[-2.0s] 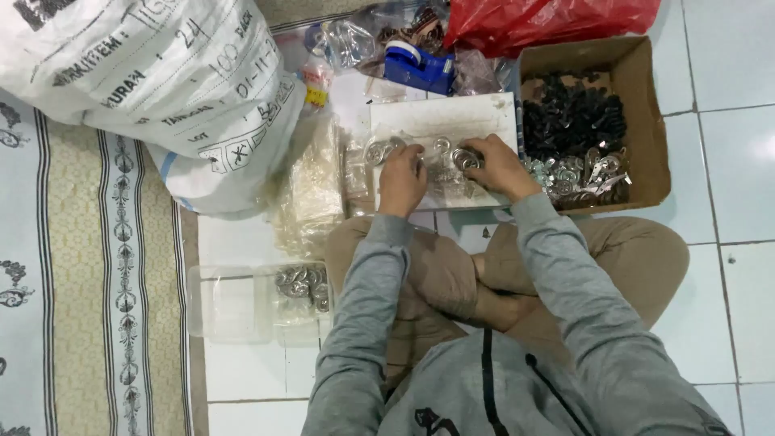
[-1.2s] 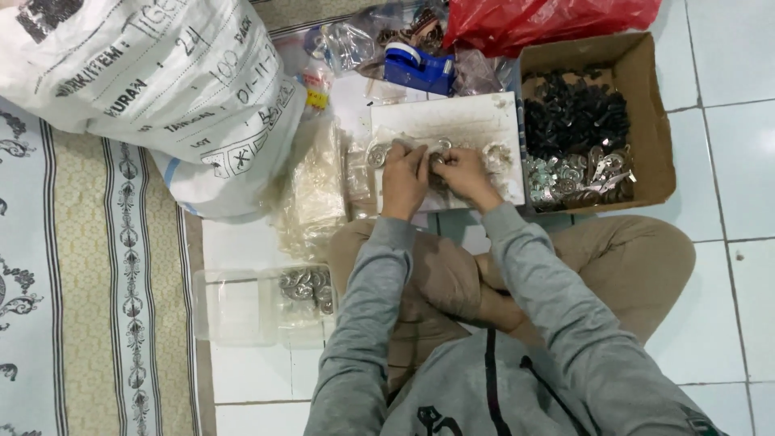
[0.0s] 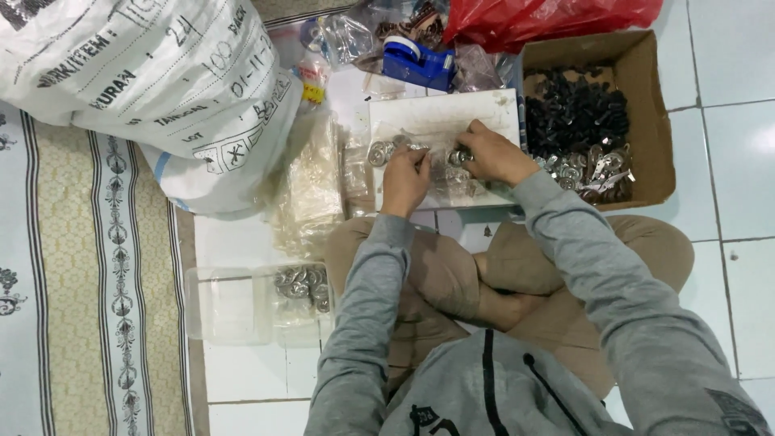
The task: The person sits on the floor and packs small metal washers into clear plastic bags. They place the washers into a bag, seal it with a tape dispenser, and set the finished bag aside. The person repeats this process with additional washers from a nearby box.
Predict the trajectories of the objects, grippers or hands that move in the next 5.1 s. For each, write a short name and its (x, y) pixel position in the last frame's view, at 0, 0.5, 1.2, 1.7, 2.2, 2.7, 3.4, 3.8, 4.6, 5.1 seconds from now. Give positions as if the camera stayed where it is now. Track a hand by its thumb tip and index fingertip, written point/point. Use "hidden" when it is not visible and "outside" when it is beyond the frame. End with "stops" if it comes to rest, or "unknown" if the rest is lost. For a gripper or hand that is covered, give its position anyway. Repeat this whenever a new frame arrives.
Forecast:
clear plastic bag of washers: (386, 151) (385, 152) (385, 150) (386, 150) (410, 153) (426, 135) (432, 135) (432, 139) (450, 139) (450, 140)
left hand: (427, 157)/(426, 152) (426, 158)/(425, 154) (424, 159)/(423, 153) (427, 154)/(426, 148) (406, 161)/(384, 157) (427, 165)/(423, 152) (440, 178)/(437, 147) (445, 187)/(422, 147) (436, 185)/(440, 183) (430, 197)/(437, 203)
right hand: (468, 165)/(460, 145) (463, 168)/(457, 152) (464, 178)/(463, 157) (434, 160)/(440, 151) (451, 170)/(449, 159) (451, 171)/(453, 161) (455, 182)/(443, 165) (454, 186)/(441, 172) (469, 192)/(455, 164) (460, 203)/(447, 169)

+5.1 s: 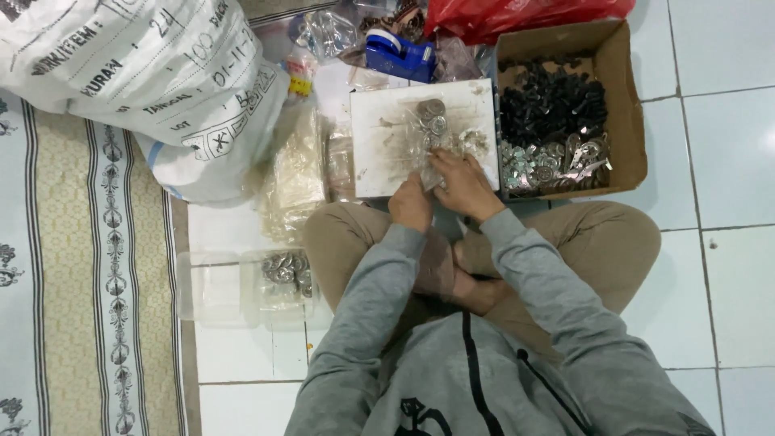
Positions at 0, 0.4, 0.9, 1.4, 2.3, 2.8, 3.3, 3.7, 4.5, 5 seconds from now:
left hand: (412, 184)/(418, 189) (436, 180)/(427, 143) (438, 155)/(430, 125) (420, 198)/(425, 173) (420, 177)/(413, 166) (419, 160)/(417, 161) (445, 174)/(443, 159) (461, 177)/(443, 150) (466, 177)/(440, 149) (463, 180)/(437, 146)
right hand: (439, 188)/(427, 156) (445, 182)/(428, 164) (461, 193)/(456, 189) (468, 214)/(451, 172) (445, 191)/(444, 172) (454, 154)/(454, 157) (451, 156)/(457, 157) (455, 99)/(457, 97) (415, 56)/(417, 57) (417, 51)/(419, 55)

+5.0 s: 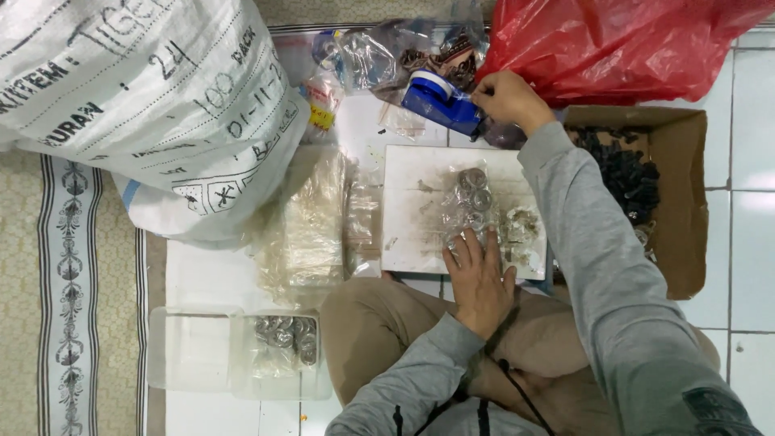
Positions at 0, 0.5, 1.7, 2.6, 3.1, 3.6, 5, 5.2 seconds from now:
clear plastic bag of washers: (470, 200) (472, 200) (465, 198) (470, 197) (475, 192) (475, 201) (391, 203) (315, 220)
left hand: (511, 270)/(487, 226) (511, 272)/(489, 225) (508, 277)/(483, 244) (486, 255)/(478, 238) (489, 252)/(488, 245) (493, 257)/(494, 257) (381, 264)/(347, 238) (302, 287)/(286, 269)
right hand: (477, 99)/(477, 103) (494, 109)/(497, 93) (486, 231)/(490, 211) (487, 229)/(510, 215) (513, 218)/(516, 206) (523, 230)/(521, 210) (417, 201)/(418, 187) (337, 212)/(328, 201)

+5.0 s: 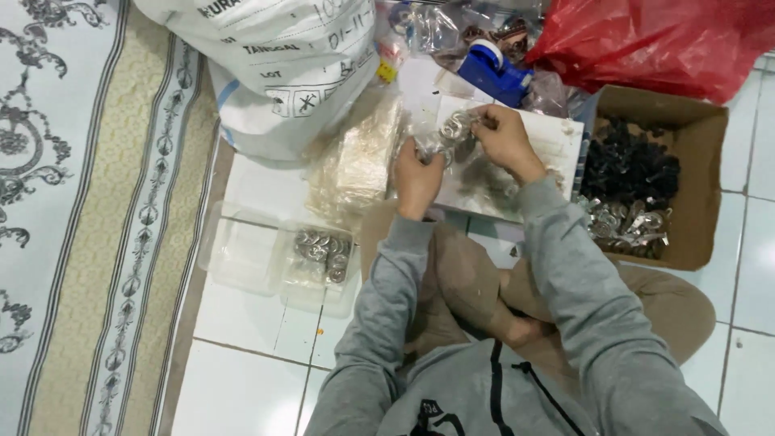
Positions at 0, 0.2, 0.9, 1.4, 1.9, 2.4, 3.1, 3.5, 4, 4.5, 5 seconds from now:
clear plastic bag of washers: (446, 133) (381, 132) (268, 243) (305, 247) (311, 235) stops
left hand: (440, 156)/(411, 139) (374, 160)/(363, 145) (264, 267)/(242, 258) (318, 272)/(307, 267) (405, 255)/(371, 231) (420, 273)/(391, 244) (431, 266)/(409, 237) (443, 250)/(420, 221) (442, 244)/(419, 210) (644, 237)/(647, 224) (626, 240)/(619, 236)
right hand: (471, 128)/(473, 118) (406, 118)/(400, 108) (272, 219)/(263, 209) (312, 229)/(308, 221) (416, 258)/(417, 223) (492, 260)/(511, 272) (503, 296)/(527, 304) (480, 299)/(492, 297) (662, 226)/(665, 209) (682, 243)/(678, 239) (692, 242)/(685, 232)

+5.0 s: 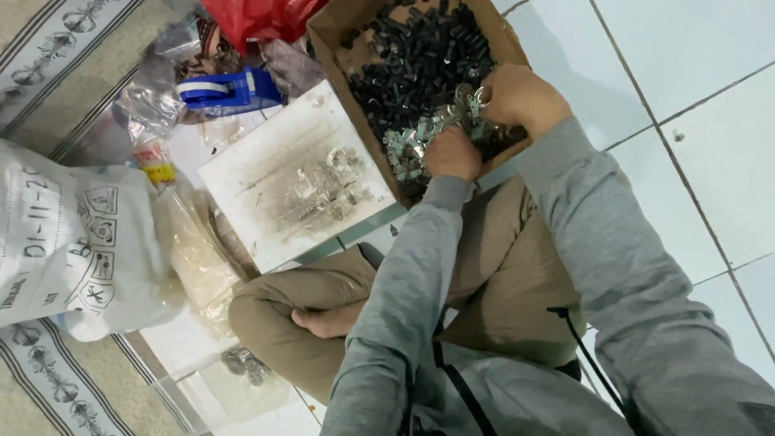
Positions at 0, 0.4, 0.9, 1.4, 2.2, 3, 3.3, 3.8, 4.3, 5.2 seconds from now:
handful of shiny metal washers: hidden hidden (459, 130) (333, 168) (281, 188) (289, 186) (296, 187) (288, 189) (298, 197) (298, 197)
left hand: (461, 148)/(456, 147) (467, 158)/(464, 150) (455, 131)/(448, 133) (332, 178)/(325, 168) (262, 216)/(238, 201) (306, 214)/(285, 194) (307, 211)/(274, 187) (299, 210)/(269, 185) (395, 195)/(388, 175) (460, 112)/(467, 92)
right hand: (497, 113)/(490, 104) (484, 112)/(485, 90) (452, 93)/(474, 104) (343, 180)/(330, 160) (301, 190)/(291, 174) (298, 195)/(277, 184) (310, 205)/(296, 185) (309, 201)/(270, 184) (503, 135)/(500, 124) (499, 98)/(495, 102)

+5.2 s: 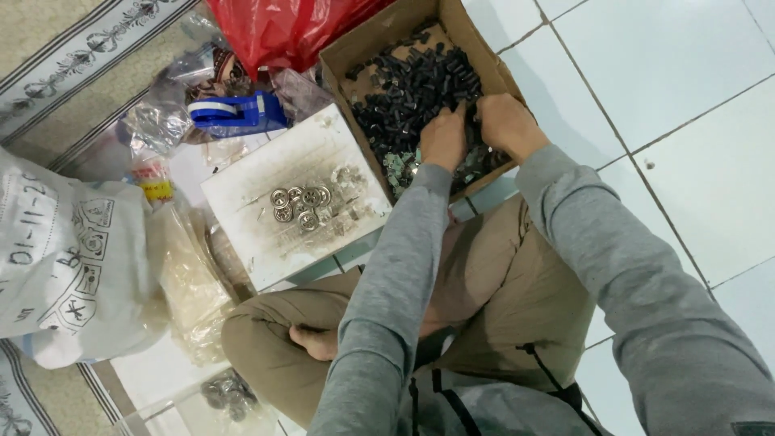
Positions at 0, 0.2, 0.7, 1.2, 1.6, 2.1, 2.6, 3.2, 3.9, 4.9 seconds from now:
few shiny metal washers: hidden hidden (462, 110) (367, 149) (308, 169) (302, 179) stops
left hand: (454, 129)/(460, 112) (456, 127)/(461, 112) (453, 124)/(450, 118) (346, 181)/(344, 166) (274, 194)/(272, 182) (339, 192)/(330, 177) (440, 152)/(439, 151) (430, 134)/(424, 118) (437, 131)/(434, 133) (446, 130)/(445, 129)
right hand: (490, 116)/(487, 120) (492, 119)/(483, 116) (468, 113)/(473, 108) (362, 162)/(356, 140) (303, 176)/(292, 161) (444, 122)/(438, 101) (475, 145)/(466, 134) (466, 119)/(460, 103) (471, 99)/(475, 80) (471, 118)/(461, 98)

